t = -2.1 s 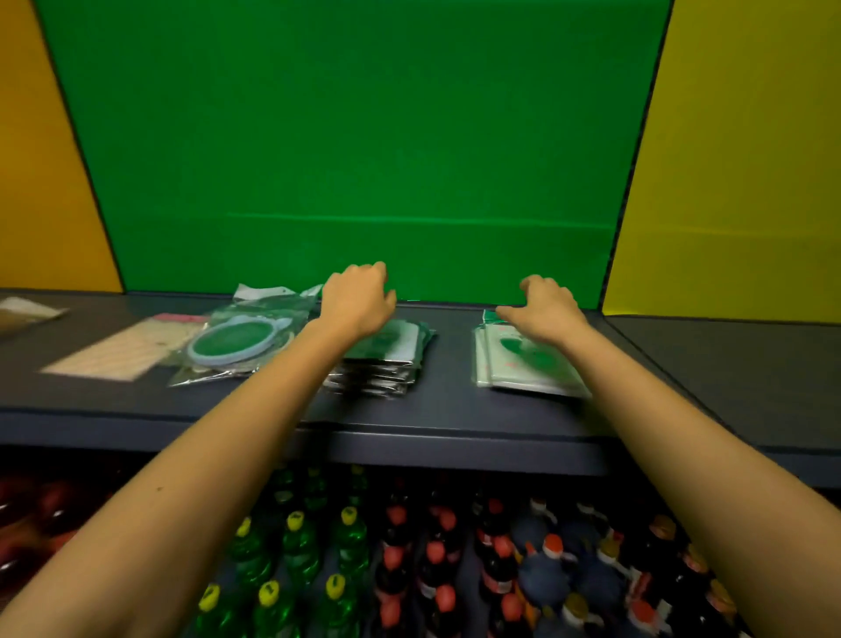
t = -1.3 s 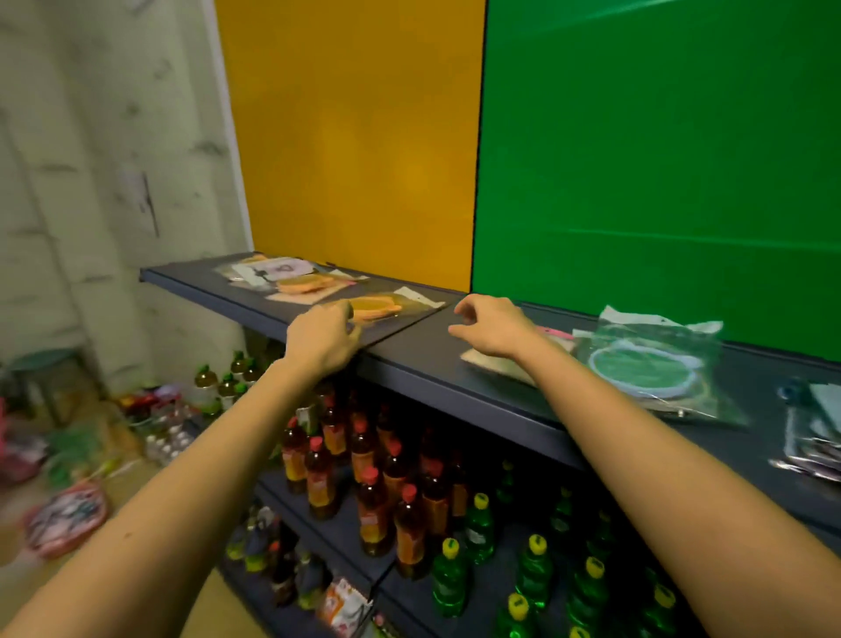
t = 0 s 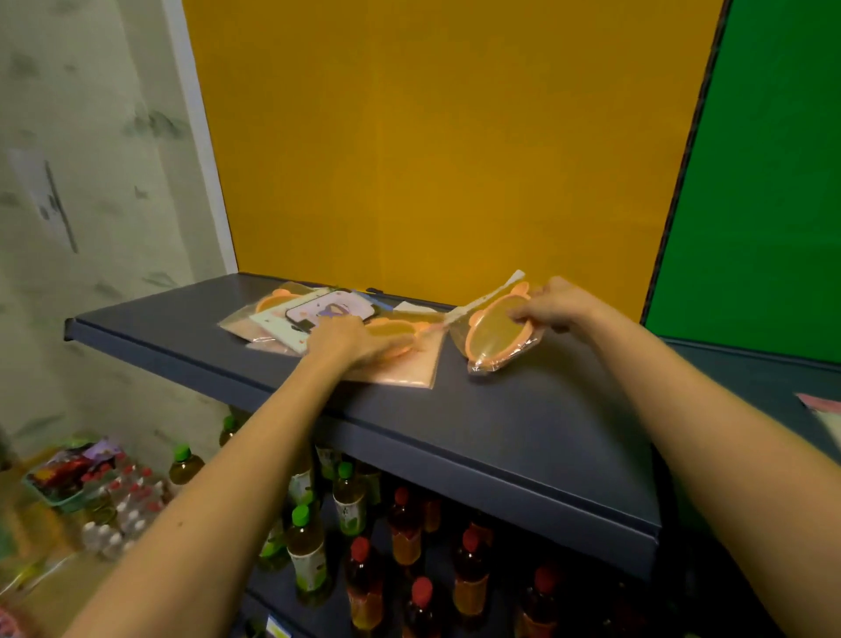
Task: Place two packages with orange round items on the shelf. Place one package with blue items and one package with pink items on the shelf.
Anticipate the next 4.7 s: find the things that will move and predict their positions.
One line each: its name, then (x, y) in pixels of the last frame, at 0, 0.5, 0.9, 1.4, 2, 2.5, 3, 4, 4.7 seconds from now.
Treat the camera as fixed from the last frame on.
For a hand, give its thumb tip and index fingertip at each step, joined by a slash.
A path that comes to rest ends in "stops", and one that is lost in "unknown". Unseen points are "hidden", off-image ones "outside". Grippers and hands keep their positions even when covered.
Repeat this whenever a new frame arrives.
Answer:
bagged orange round mirror: (499, 329) (516, 312) (579, 342) outside hidden outside outside outside outside
bagged orange round mirror: (392, 337) (394, 328) (459, 297) (743, 358) outside outside outside outside outside
pink quilted package: (401, 367) (401, 367) (401, 367) (401, 367) (401, 367) (401, 367) (401, 367) (401, 367) (385, 350)
left hand: (412, 333)/(353, 331) (414, 339)/(370, 316) (451, 294)/(449, 293) (704, 347)/(715, 349) outside outside outside (476, 374)/(453, 387) (295, 338)/(289, 345)
right hand: (513, 317)/(526, 314) (537, 303)/(549, 302) (617, 344)/(619, 345) outside unknown

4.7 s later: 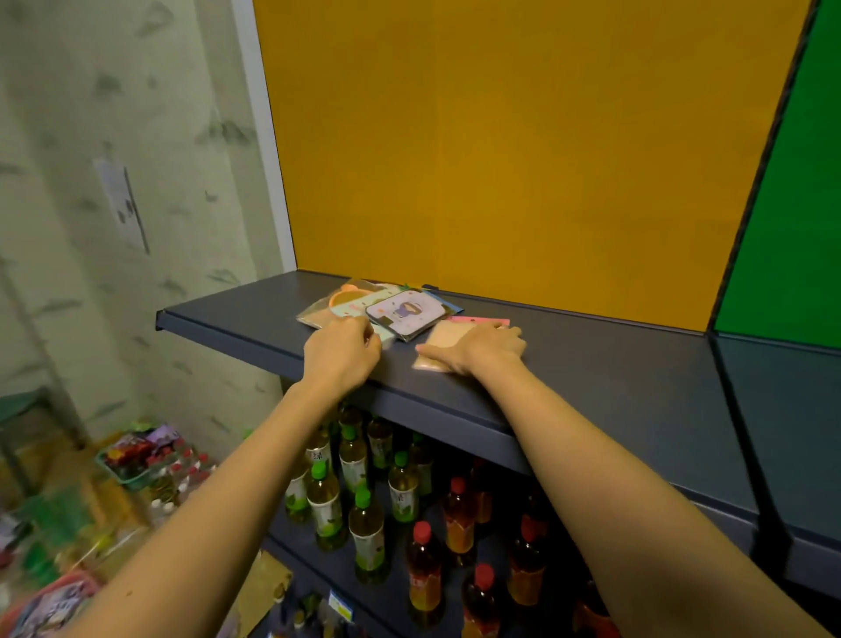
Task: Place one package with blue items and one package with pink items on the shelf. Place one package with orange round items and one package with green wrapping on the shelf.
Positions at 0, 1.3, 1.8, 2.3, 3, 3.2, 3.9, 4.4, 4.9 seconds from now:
packaged blue cartoon mirror: (407, 312) (448, 276) (652, 309) outside outside outside hidden hidden hidden
pink quilted package: (453, 342) (545, 317) (807, 384) outside outside stops
left hand: (376, 328)/(368, 335) (444, 272)/(443, 275) (637, 304)/(644, 306) outside outside outside outside outside (583, 387)/(539, 371)
right hand: (416, 346)/(503, 328) (544, 301)/(576, 304) outside outside outside unknown

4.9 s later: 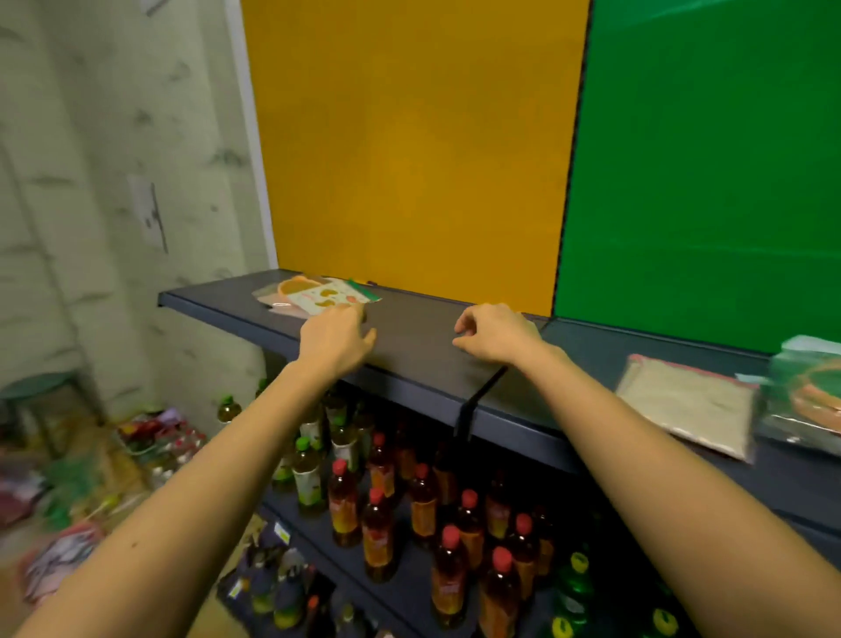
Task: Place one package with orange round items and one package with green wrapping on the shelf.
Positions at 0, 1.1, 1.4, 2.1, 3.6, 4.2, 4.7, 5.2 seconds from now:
bagged orange round mirror: (296, 285) (296, 285) (295, 293) (329, 258) (682, 322) outside outside outside
green footprint-print package: (330, 297) (325, 290) (332, 288) (391, 284) outside outside outside outside
left hand: (375, 324)/(360, 318) (280, 278)/(263, 285) (303, 288)/(282, 289) (330, 258)/(327, 251) (675, 317)/(668, 317) outside outside/(828, 336) outside
right hand: (451, 339)/(452, 332) (300, 290)/(355, 292) (313, 281)/(347, 288) (382, 285)/(403, 291) outside outside outside outside

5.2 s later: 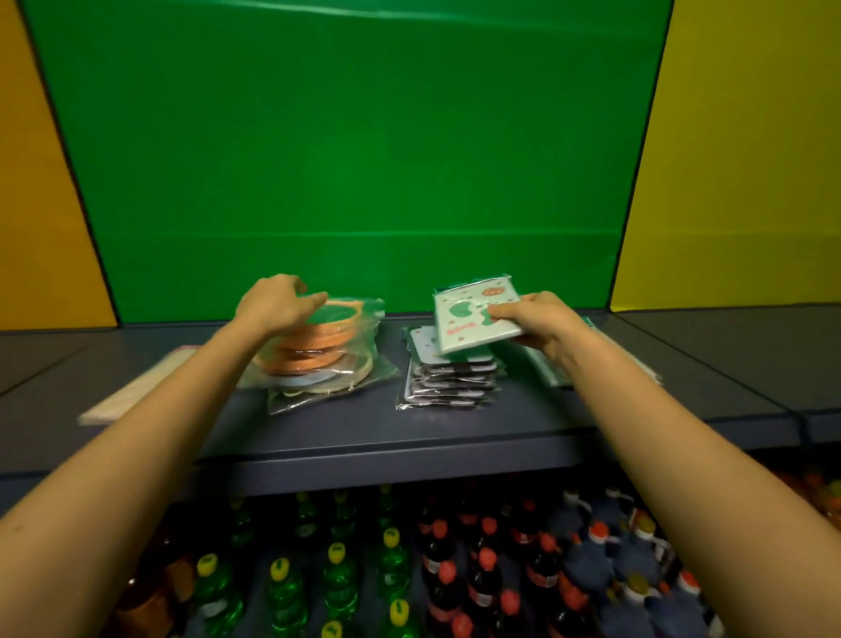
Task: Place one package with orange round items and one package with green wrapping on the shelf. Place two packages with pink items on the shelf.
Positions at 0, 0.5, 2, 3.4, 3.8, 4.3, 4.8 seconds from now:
green footprint-print package: (476, 313) (568, 341) hidden hidden hidden (444, 340) (444, 340)
pink quilted package: outside outside outside outside outside outside (44, 410)
left hand: (325, 290)/(302, 289) (315, 295)/(295, 291) outside outside outside outside outside
right hand: (482, 315)/(493, 314) (577, 335)/(615, 326) outside outside outside outside outside/(20, 400)

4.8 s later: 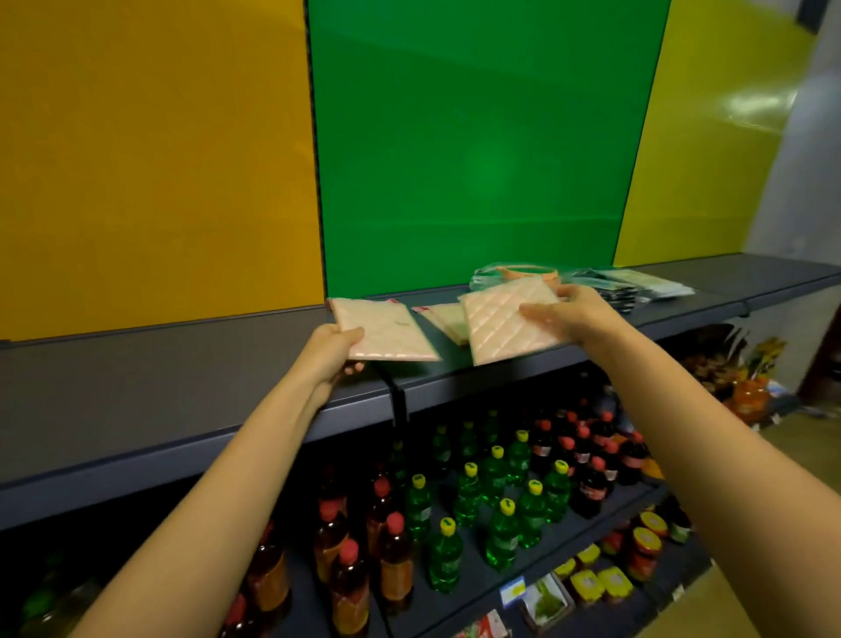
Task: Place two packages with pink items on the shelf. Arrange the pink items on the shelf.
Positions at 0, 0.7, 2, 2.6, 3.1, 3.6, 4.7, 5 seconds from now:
pink quilted package: (382, 330) (445, 317) (444, 351) (445, 343) (443, 347) (439, 348) (418, 354) (409, 359)
pink quilted package: (510, 320) (506, 295) (448, 317) (451, 312) (449, 315) (443, 317) (423, 321) (416, 324)
pink quilted package: hidden hidden (428, 369) (429, 363) (430, 362) (427, 364) (409, 369) (400, 373)
left hand: (362, 331)/(367, 332) (448, 309)/(426, 311) (449, 320)/(441, 301) (474, 332)/(448, 312) (472, 340)/(445, 315) (448, 302)/(428, 301) (427, 322)/(414, 304) (419, 324)/(410, 306)
right hand: (522, 314)/(528, 308) (517, 286)/(530, 271) (474, 315)/(466, 305) (481, 333)/(469, 310) (480, 337)/(469, 312) (476, 297)/(460, 300) (467, 318)/(454, 306) (458, 319)/(445, 304)

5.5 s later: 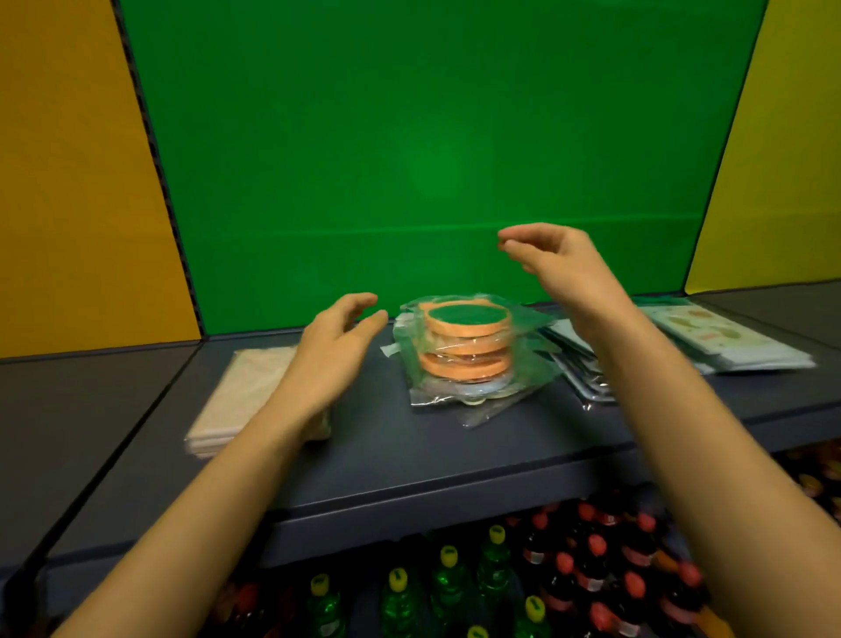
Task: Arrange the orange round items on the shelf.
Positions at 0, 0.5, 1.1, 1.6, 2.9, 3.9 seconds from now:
left hand: (382, 309)/(381, 290) (441, 320)/(461, 329) (437, 328)/(456, 327) (446, 337)/(450, 332) (420, 313)/(428, 307) (406, 301)/(439, 309)
right hand: (500, 245)/(491, 235) (491, 300)/(494, 303) (492, 329)/(479, 321) (523, 286)/(496, 317) (493, 324)/(494, 299) (510, 294)/(483, 302)

